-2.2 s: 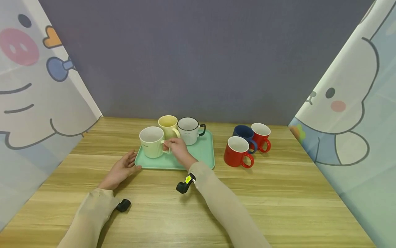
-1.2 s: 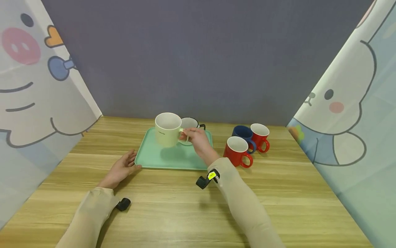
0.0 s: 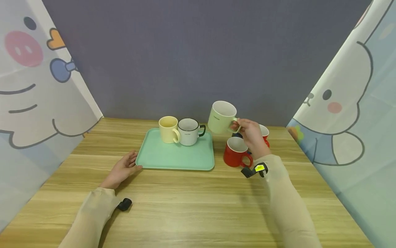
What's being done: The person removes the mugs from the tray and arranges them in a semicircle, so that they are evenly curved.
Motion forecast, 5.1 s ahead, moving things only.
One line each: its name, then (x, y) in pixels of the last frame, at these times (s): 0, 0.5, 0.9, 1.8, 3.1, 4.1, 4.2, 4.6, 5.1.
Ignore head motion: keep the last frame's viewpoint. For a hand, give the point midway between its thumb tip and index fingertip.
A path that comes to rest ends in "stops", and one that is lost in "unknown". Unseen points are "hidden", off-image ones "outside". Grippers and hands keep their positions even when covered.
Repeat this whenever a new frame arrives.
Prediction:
pale green mug: (222, 118) (245, 117) (261, 117) (288, 125) (280, 142) stops
right hand: (238, 120) (263, 119) (279, 121) (308, 132) (293, 149) (297, 147) (300, 145) (289, 139) (263, 134)

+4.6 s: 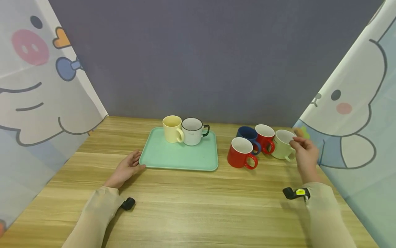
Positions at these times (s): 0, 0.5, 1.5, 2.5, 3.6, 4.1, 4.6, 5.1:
yellow mug: (173, 129) (173, 129) (173, 129) (173, 129) (171, 133) (172, 136) (175, 141) (181, 139)
right hand: (295, 140) (269, 136) (204, 141) (181, 141) (173, 139) (177, 142) (183, 144) (191, 142)

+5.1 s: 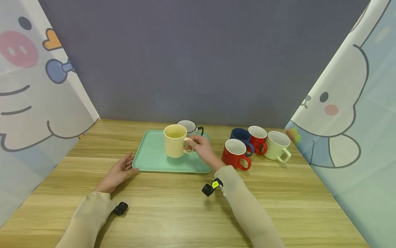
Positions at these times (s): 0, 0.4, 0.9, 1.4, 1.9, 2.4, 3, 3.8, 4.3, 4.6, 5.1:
yellow mug: (175, 141) (184, 138) (205, 130) (224, 129) (246, 125) (265, 126) (289, 131) (308, 139) (307, 150) (301, 153) (296, 155)
right hand: (185, 144) (196, 141) (218, 135) (238, 134) (262, 130) (283, 132) (309, 137) (330, 145) (327, 155) (321, 159) (316, 164)

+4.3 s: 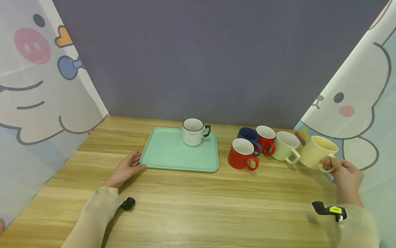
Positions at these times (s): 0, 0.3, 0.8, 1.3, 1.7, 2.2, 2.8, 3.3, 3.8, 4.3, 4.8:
yellow mug: (318, 153) (312, 156) (307, 158) stops
right hand: (338, 158) (332, 162) (326, 167) (321, 169) (321, 170) unknown

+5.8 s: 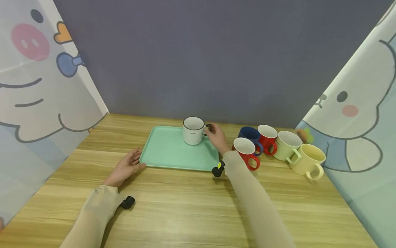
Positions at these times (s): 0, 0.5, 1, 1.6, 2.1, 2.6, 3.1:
white mug with black rim and handle: (194, 131) (193, 131) (192, 132) (193, 130) (199, 126) (215, 123) (233, 123)
right hand: (206, 127) (205, 128) (204, 131) (205, 129) (212, 124) (231, 121) (251, 123)

